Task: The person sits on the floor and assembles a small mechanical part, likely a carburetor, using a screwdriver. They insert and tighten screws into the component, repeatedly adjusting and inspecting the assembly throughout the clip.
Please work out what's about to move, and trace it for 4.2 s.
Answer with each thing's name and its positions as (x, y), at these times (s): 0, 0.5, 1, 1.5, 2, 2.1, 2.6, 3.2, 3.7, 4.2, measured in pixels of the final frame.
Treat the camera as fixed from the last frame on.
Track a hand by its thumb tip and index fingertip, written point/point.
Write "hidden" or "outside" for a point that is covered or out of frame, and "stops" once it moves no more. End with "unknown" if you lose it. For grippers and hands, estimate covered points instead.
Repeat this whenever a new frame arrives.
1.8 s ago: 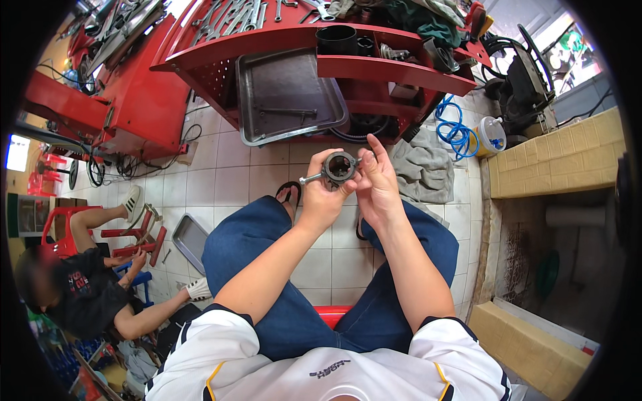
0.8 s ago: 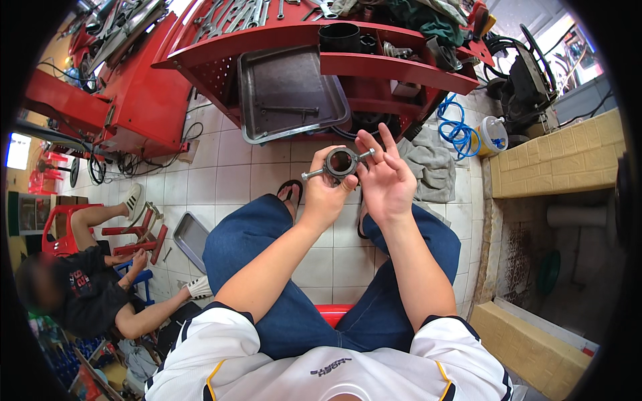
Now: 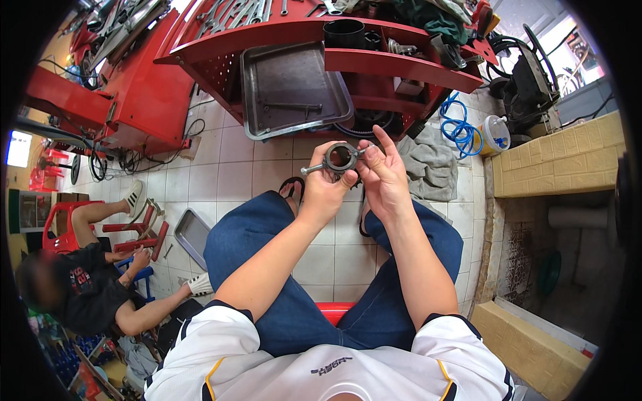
metal ring puller with side bolts: (340, 158) (338, 156) (344, 163) (344, 160) (341, 156) (344, 158) (348, 159) (350, 160) (351, 164) (324, 156)
left hand: (357, 175)/(341, 143) (357, 174)/(341, 142) (364, 180)/(345, 145) (364, 180)/(346, 144) (358, 175)/(344, 141) (361, 177)/(349, 143) (363, 180)/(354, 146) (364, 182)/(355, 148) (366, 188)/(356, 151) (345, 158)/(311, 145)
right hand: (370, 150)/(374, 128) (372, 148)/(375, 126) (373, 147)/(376, 132) (380, 145)/(381, 134) (374, 150)/(379, 127) (378, 153)/(378, 136) (381, 144)/(380, 133) (381, 143)/(375, 135) (383, 143)/(371, 147) (323, 190)/(345, 155)

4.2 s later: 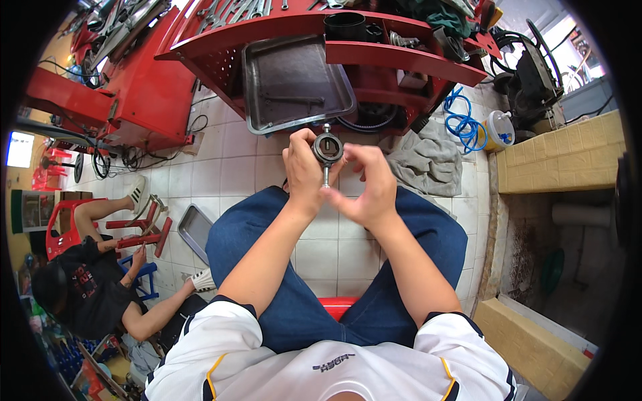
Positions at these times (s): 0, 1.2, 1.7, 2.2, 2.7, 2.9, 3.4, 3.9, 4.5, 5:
metal ring puller with side bolts: (327, 149) (343, 158) (333, 154) (335, 160) (340, 163) (335, 159) (337, 158) (344, 154) (346, 156) (335, 154)
left hand: (349, 152)/(314, 138) (307, 125)/(342, 145) (315, 125)/(341, 135) (320, 130)/(347, 145) (327, 134)/(352, 150) (322, 131)/(348, 146) (323, 131)/(349, 147) (321, 130)/(351, 140) (325, 135)/(352, 140) (311, 134)/(343, 139)
right hand: (327, 183)/(348, 148) (364, 152)/(364, 148) (365, 151)/(367, 137) (368, 148)/(369, 139) (371, 145)/(365, 145) (369, 146)/(369, 133) (366, 149)/(368, 133) (370, 144)/(374, 131) (371, 144)/(375, 129) (360, 146)/(368, 126)

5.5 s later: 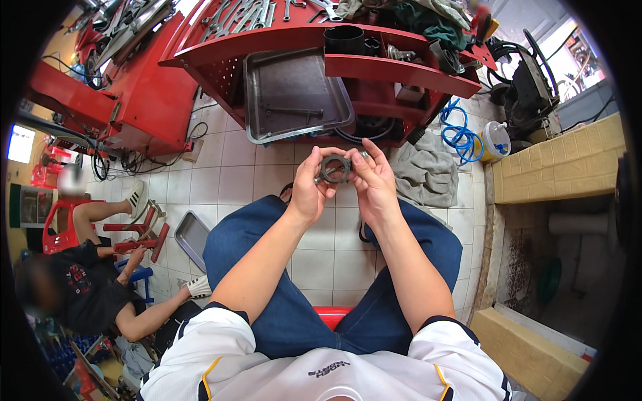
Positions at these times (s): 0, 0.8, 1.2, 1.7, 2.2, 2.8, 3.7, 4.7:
left hand: (314, 147)/(342, 152) (310, 145)/(340, 149) (311, 146)/(340, 150) (310, 144)/(341, 149) (308, 143)/(336, 144) (311, 144)/(342, 148) (301, 139)/(337, 157) (306, 142)/(343, 162)
right hand: (358, 154)/(363, 141) (361, 155)/(366, 138) (361, 155)/(365, 137) (366, 154)/(366, 136) (362, 156)/(362, 137) (389, 143)/(365, 135) (350, 168)/(352, 160) (356, 158)/(355, 175)

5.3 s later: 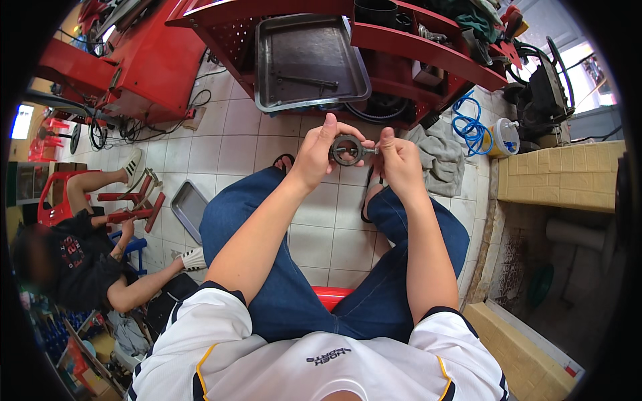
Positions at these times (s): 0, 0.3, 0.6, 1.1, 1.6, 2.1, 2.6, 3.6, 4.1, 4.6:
left hand: (326, 112)/(360, 140) (316, 108)/(357, 134) (301, 111)/(366, 132) (304, 112)/(367, 136) (306, 110)/(367, 135) (307, 112)/(367, 137) stops
right hand: (372, 135)/(373, 154) (373, 139)/(366, 143) (383, 132)/(371, 141) (385, 139)/(375, 145) (383, 140)/(378, 153) (384, 135)/(374, 148) (391, 134)/(376, 155) (382, 136)/(370, 152) (381, 139)/(371, 150) (377, 142)/(370, 148)

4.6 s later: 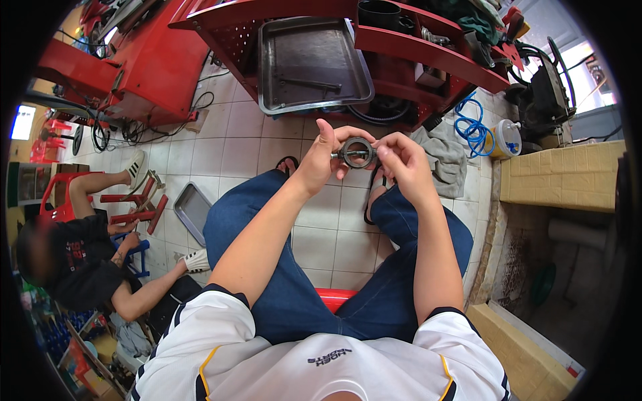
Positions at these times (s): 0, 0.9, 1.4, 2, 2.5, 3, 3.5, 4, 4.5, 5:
metal ring puller with side bolts: (356, 153) (350, 140) (356, 134) (328, 144) (326, 143) (352, 128) (353, 130) (354, 130) (333, 129) (284, 117)
left hand: (314, 118)/(370, 141) (290, 99)/(356, 110) (309, 100)/(346, 120) (288, 103)/(328, 108) (277, 103)/(325, 104) (360, 130)/(363, 120) (367, 143)/(355, 126) (368, 142)/(356, 126) (342, 120)/(344, 127) (265, 116)/(290, 103)
right hand: (380, 144)/(374, 150) (353, 168)/(365, 140) (371, 148)/(368, 164) (329, 168)/(338, 177) (332, 166)/(335, 174) (350, 157)/(356, 155) (371, 144)/(376, 157) (381, 138)/(371, 157) (384, 125)/(386, 138) (325, 80)/(327, 74)

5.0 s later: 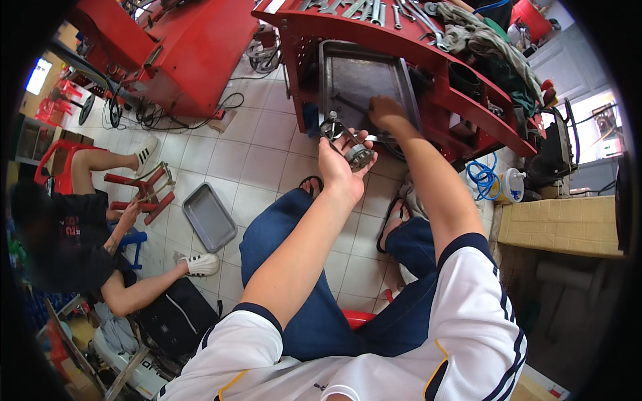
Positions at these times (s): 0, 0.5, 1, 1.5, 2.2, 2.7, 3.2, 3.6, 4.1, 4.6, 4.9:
metal ring puller with side bolts: (346, 142) (352, 142) (376, 147) (403, 153) (409, 171) (411, 174) (412, 179) (419, 191) stops
long steel bolt: (355, 105) (413, 160) (421, 168) (472, 213) (465, 204) (464, 202) (465, 200) (465, 199) (467, 200) (474, 199) (475, 200)
left hand: (327, 137)/(355, 130) (337, 134)/(365, 131) (381, 143)/(376, 143) (399, 162)/(404, 135) (388, 176)/(417, 152) (388, 180)/(418, 155) (390, 183)/(418, 161) (395, 190)/(427, 173) (404, 195)/(426, 174) (407, 201)/(427, 181) (408, 202)/(427, 182)
right hand: (373, 111)/(374, 104) (422, 168)/(419, 168) (429, 193)/(424, 184) (476, 231)/(471, 216) (453, 209)/(456, 202) (456, 202)/(458, 200) (453, 199)/(454, 198) (456, 194)/(452, 194) (459, 195)/(455, 194) (470, 192)/(460, 195) (476, 193)/(462, 196)

